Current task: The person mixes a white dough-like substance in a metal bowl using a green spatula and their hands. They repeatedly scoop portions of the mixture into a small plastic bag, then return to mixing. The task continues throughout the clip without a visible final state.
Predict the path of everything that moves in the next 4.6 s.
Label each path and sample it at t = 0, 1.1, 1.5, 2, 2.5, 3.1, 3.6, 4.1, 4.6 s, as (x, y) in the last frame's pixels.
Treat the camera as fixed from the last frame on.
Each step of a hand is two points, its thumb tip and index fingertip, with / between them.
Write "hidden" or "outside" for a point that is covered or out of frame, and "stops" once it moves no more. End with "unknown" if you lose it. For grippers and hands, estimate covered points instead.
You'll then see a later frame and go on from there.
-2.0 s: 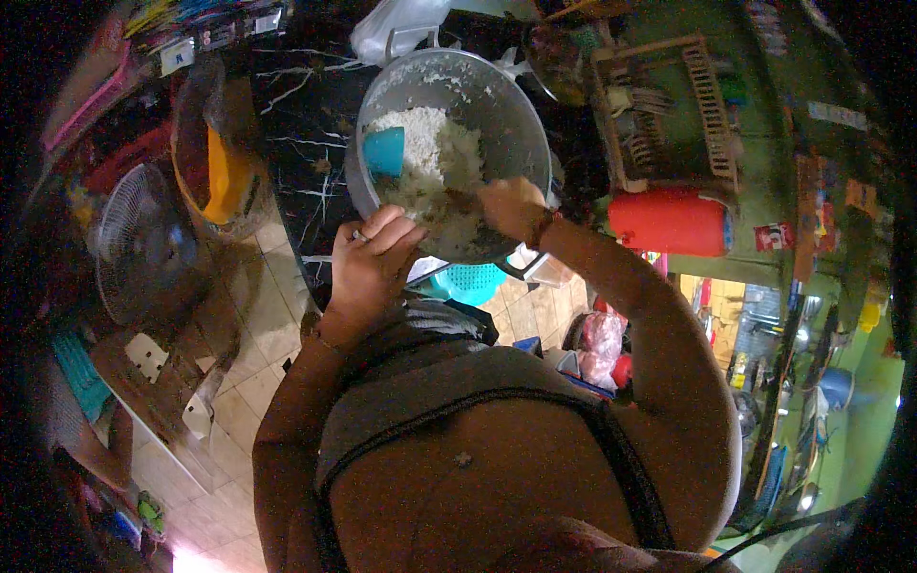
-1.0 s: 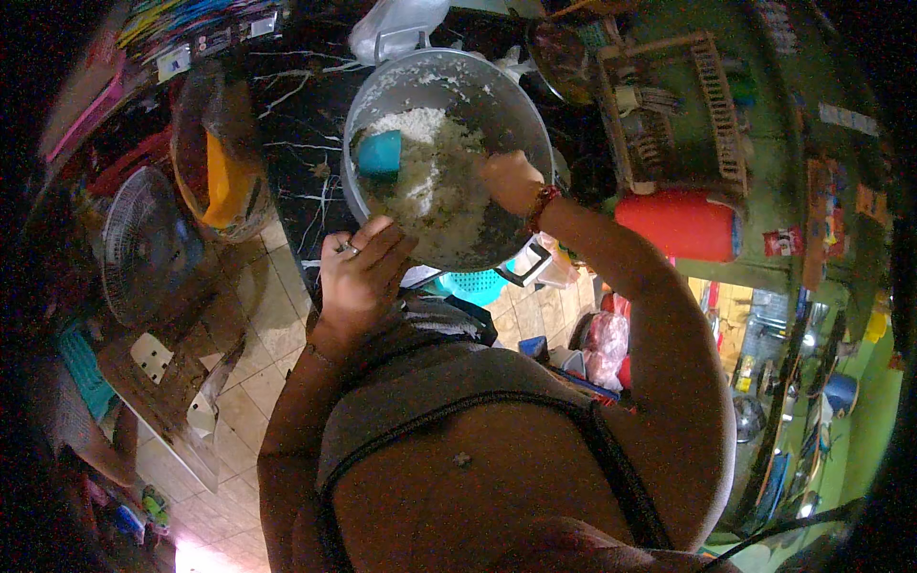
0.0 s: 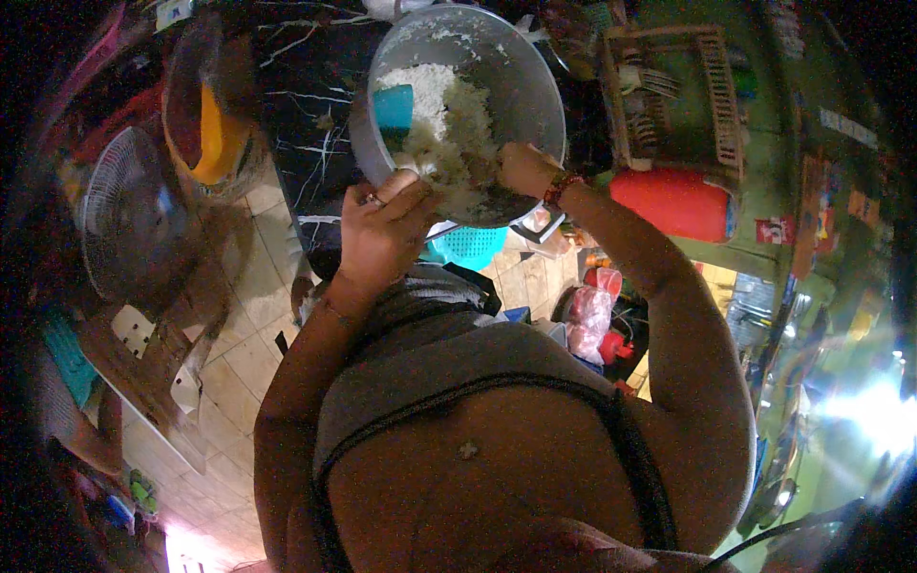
wooden spatula: (489, 169) (487, 167) (481, 174) (466, 173) (526, 144) (491, 173) (515, 162) (509, 133) (500, 170)
left hand: (429, 218)/(437, 199) (410, 222)/(426, 201) (414, 219)/(424, 203) (408, 225)/(421, 207) (419, 221)/(423, 199) (427, 227)/(431, 205) (421, 233)/(426, 209) stops
right hand: (493, 172)/(498, 171) (479, 178)/(484, 174) (484, 184)/(486, 181) (475, 191)/(457, 187) (522, 138)/(527, 139) (494, 179)/(498, 180) (515, 159)/(525, 157) (499, 144)/(501, 142) (487, 174)/(496, 177)

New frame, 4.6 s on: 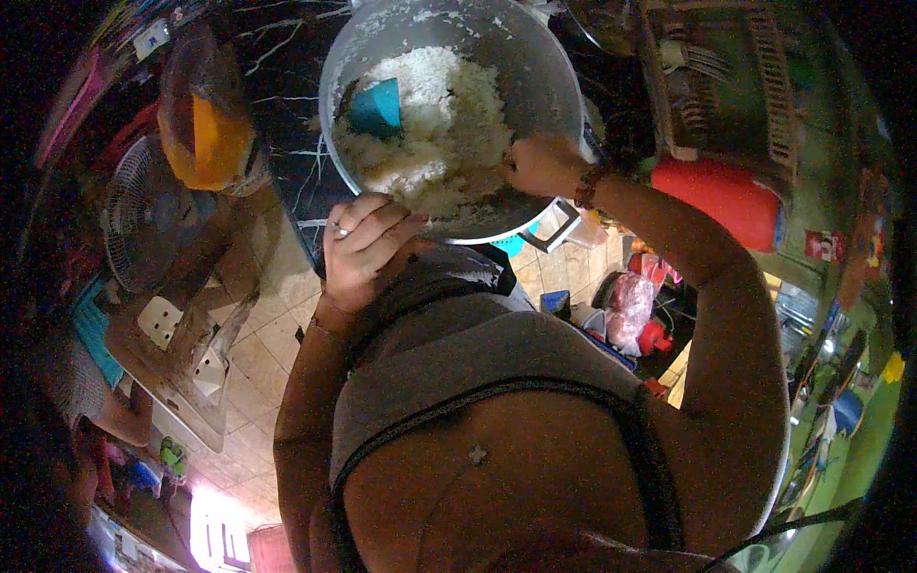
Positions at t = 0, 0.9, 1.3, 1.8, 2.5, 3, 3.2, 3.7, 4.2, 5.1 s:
wooden spatula: (496, 175) (459, 187) (467, 165) (486, 152) (477, 163) (456, 169) (463, 141) (491, 158) stops
small clear plastic bag: hidden hidden hidden hidden hidden hidden hidden hidden outside (417, 127)
left hand: (414, 245)/(417, 221) (410, 245)/(407, 219) (407, 241)/(401, 210) (397, 246)/(393, 224) (405, 238)/(407, 221) (415, 233)/(415, 219) (397, 225)/(399, 212) (252, 223)/(265, 237) (267, 275)/(280, 268) (317, 92)/(357, 83)
right hand: (497, 170)/(510, 171) (456, 180)/(466, 176) (464, 151)/(473, 141) (482, 137)/(468, 136) (480, 159)/(479, 157) (472, 158)/(461, 157) (484, 133)/(477, 130) outside outside (476, 87)/(512, 89)

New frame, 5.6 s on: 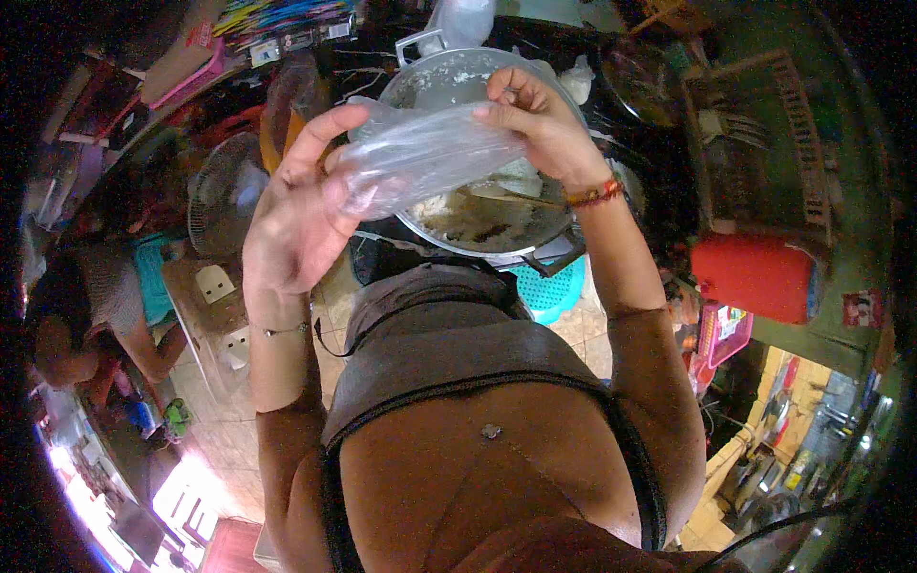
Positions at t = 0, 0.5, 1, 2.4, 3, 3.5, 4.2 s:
wooden spatula: (516, 198) (490, 126) (495, 175) (516, 100) (536, 93) (471, 170) (471, 170)
teal plastic cup: (427, 150) (427, 150) (427, 150) (427, 150) (427, 150) (427, 150) (430, 177)
small clear plastic bag: (423, 155) (322, 185) (349, 182) (480, 114) (427, 114) (262, 137) (288, 192)
left hand: (346, 180)/(362, 107) (388, 215)/(348, 157) (421, 224)/(383, 149) (481, 147)/(461, 76) (417, 115)/(419, 64) (240, 146)/(232, 98) (270, 206)/(258, 168)
right hand: (481, 121)/(489, 102) (515, 125)/(517, 123) (508, 178)/(512, 174) (536, 121)/(537, 100) (599, 106)/(591, 90) (476, 141)/(465, 134) (459, 142)/(446, 129)

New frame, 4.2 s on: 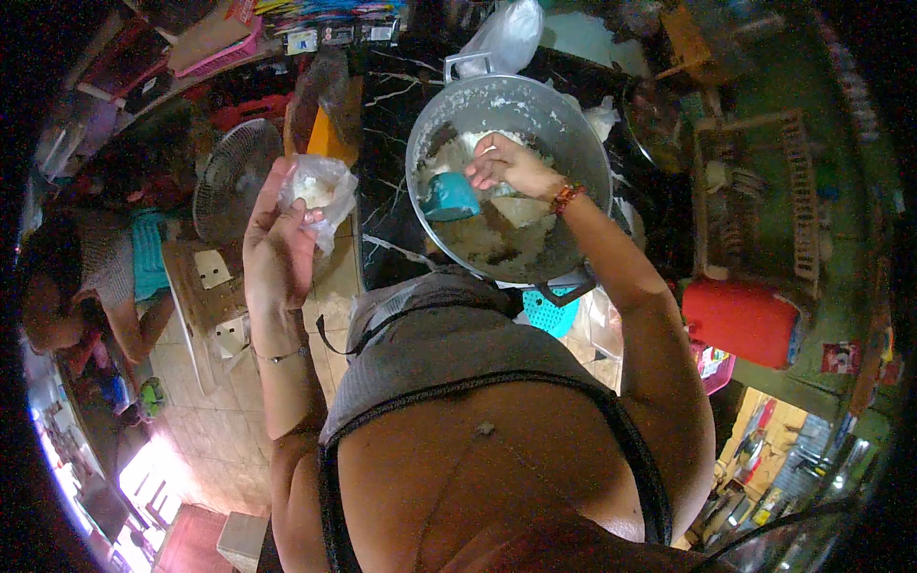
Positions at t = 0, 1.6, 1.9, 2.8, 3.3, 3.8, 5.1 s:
teal plastic cup: (451, 196) (493, 168) (465, 182) (452, 198) (531, 133) (520, 129) (497, 138)
small clear plastic bag: (318, 193) (387, 204) (406, 215) (402, 203) (370, 102) (471, 151) (327, 142)
left hand: (298, 205)/(289, 162) (394, 217)/(386, 176) (420, 219)/(406, 178) (412, 217)/(398, 170) (359, 139)/(394, 56) (470, 153)/(457, 68) (297, 157)/(290, 111)
right hand: (483, 166)/(472, 151) (492, 187)/(496, 175) (468, 197)/(474, 193) (489, 188)/(486, 194) (570, 92)/(541, 88) (469, 70)/(503, 57) (497, 179)/(493, 167)

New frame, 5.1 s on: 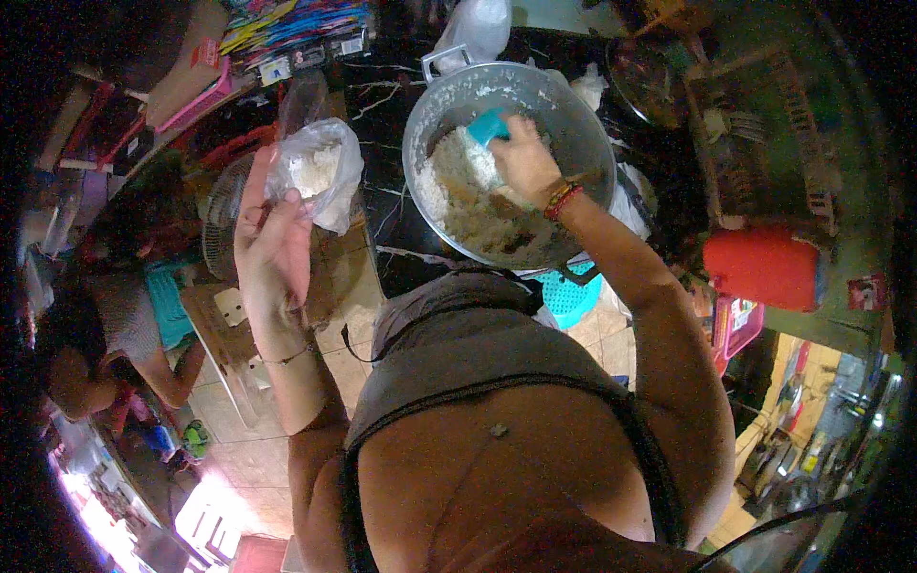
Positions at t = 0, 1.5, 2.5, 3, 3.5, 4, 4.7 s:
teal plastic cup: (487, 127) (467, 193) (445, 208) (514, 31) (514, 18) (518, 208) (518, 208)
small clear plastic bag: (318, 169) (308, 205) (384, 137) (361, 75) (406, 83) (461, 97) (513, 120)
left hand: (292, 190)/(275, 146) (296, 224)/(271, 182) (396, 142)/(348, 118) (350, 106)/(325, 26) (392, 97)/(368, 22) (403, 80)/(417, 29) (493, 154)/(496, 46)
right hand: (496, 167)/(489, 156) (486, 204)/(481, 197) (462, 206)/(477, 206) (557, 73)/(575, 85) (537, 72)/(555, 79) (498, 111)/(502, 87) (534, 85)/(518, 70)

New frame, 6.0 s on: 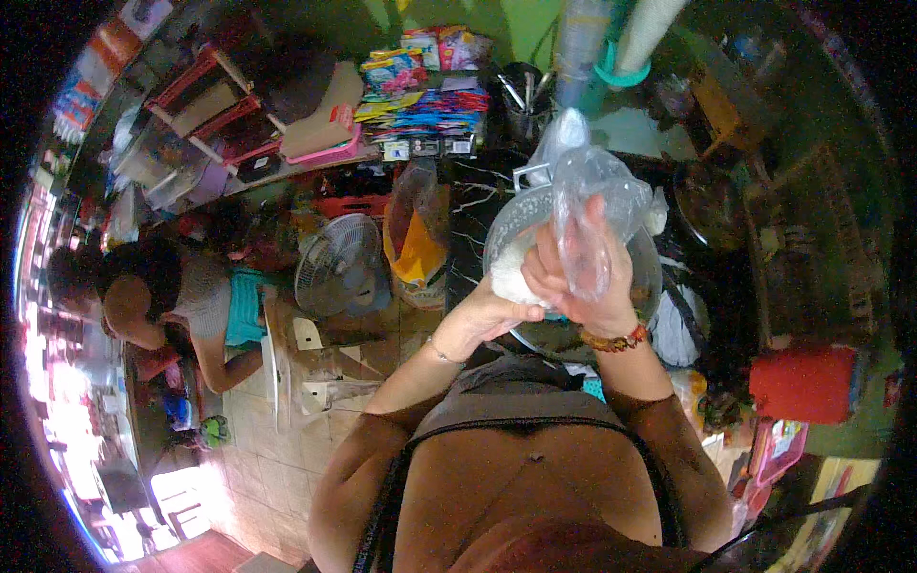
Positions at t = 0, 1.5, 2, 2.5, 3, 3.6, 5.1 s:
small clear plastic bag: (562, 244) (506, 211) (560, 183) (525, 256) (543, 249) (488, 284) (497, 300)
left hand: (542, 310)/(541, 237) (478, 195)/(498, 185) (509, 234)/(520, 237) (507, 254)/(515, 247) (509, 268)/(505, 257) (481, 283)/(485, 277) (482, 266)/(488, 256)
right hand: (566, 228)/(534, 215) (529, 257)/(552, 222) (512, 278)/(514, 249) (525, 247)/(531, 247) (507, 281)/(500, 293) (488, 282)/(489, 275) (495, 291)/(488, 285)

